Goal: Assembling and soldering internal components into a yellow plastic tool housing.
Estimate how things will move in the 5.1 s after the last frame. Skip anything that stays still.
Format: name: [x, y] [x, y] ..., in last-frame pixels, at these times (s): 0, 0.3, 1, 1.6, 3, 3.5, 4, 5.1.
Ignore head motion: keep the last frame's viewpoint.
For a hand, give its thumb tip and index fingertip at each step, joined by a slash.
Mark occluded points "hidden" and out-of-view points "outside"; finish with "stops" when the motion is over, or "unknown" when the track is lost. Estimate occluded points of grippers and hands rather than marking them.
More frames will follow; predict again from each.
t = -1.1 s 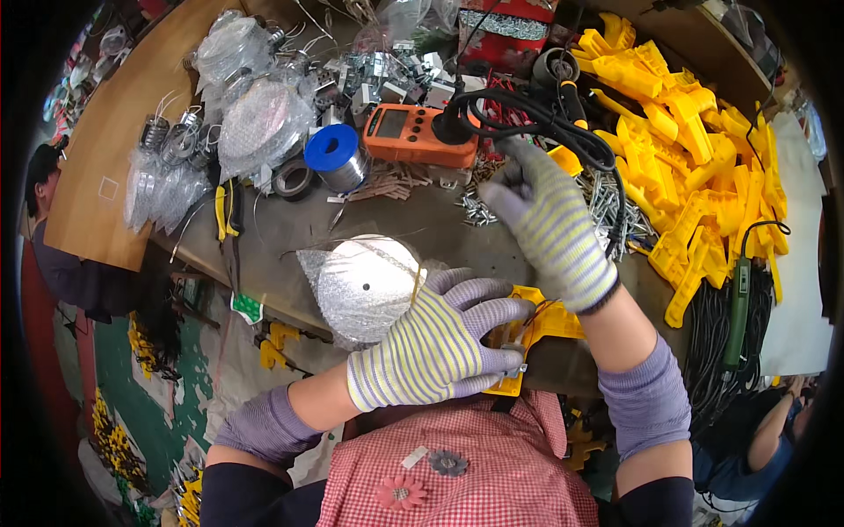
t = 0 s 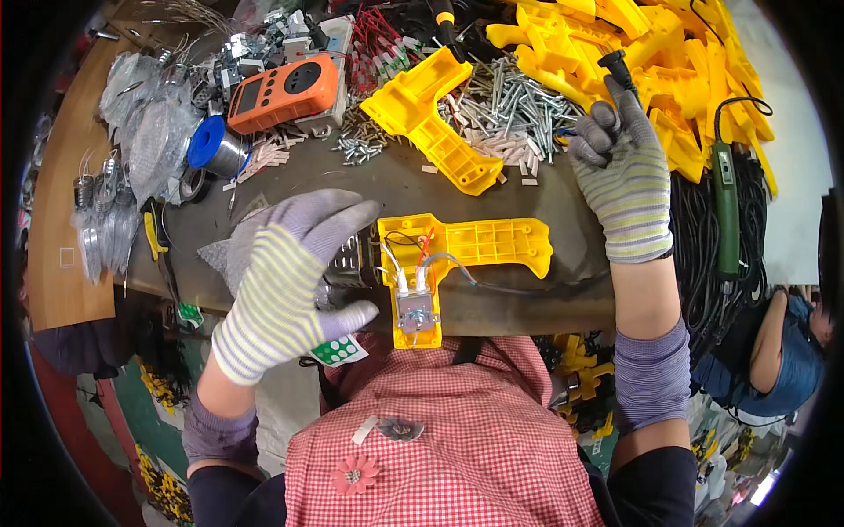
yellow tool housing with bubble-wrapped heater head: [411, 244] [411, 244] [419, 244] [420, 241] [400, 248] [399, 255] stops
bundled black power cord with plug: [622, 82] [630, 166] [628, 165] stops
small metal thermostat switch: [415, 312] [415, 312] [415, 312] [415, 312] [418, 325] [416, 325] [414, 341] [420, 338]
left hand: [367, 301]/[363, 214] [367, 310]/[378, 223] [407, 304]/[423, 265] [407, 304]/[424, 259] [421, 358]/[409, 312] [415, 366]/[397, 320] [376, 364]/[392, 340] [398, 365]/[395, 332]
right hand: [630, 93]/[610, 76] [590, 297]/[586, 263] [567, 278]/[560, 260] [526, 256]/[535, 227] [445, 289]/[436, 259] [432, 340]/[404, 296] [433, 344]/[418, 326] [431, 352]/[411, 274]

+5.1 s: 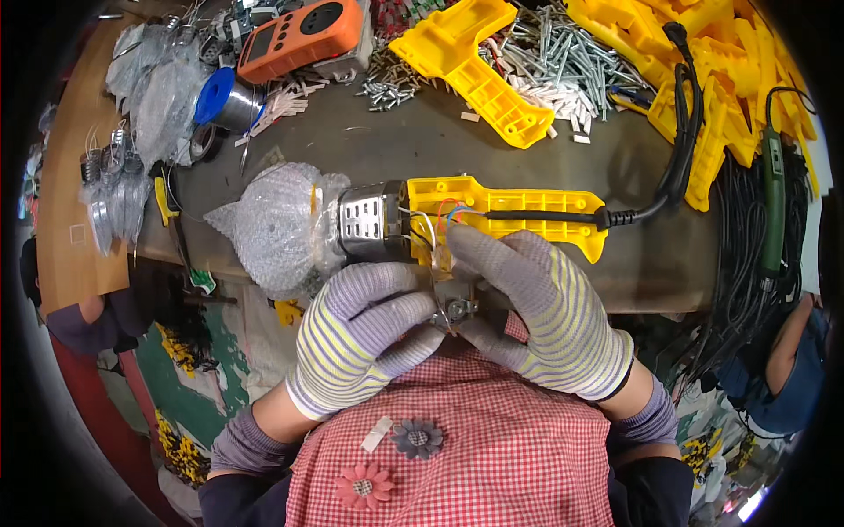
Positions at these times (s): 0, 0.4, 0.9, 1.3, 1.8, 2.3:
yellow tool housing with bubble-wrapped heater head: [435, 211] [435, 211] [435, 211] [435, 211] [434, 210] [412, 207]
left hand: [427, 336]/[425, 300] [433, 343]/[426, 306] [437, 335]/[424, 303] [446, 342]/[451, 284] [452, 353]/[447, 278] [448, 348]/[448, 275]
right hand: [466, 325]/[449, 233] [471, 326]/[461, 302] [464, 315]/[454, 294] [454, 329]/[455, 262] [471, 309]/[462, 253] [431, 209]/[438, 182]

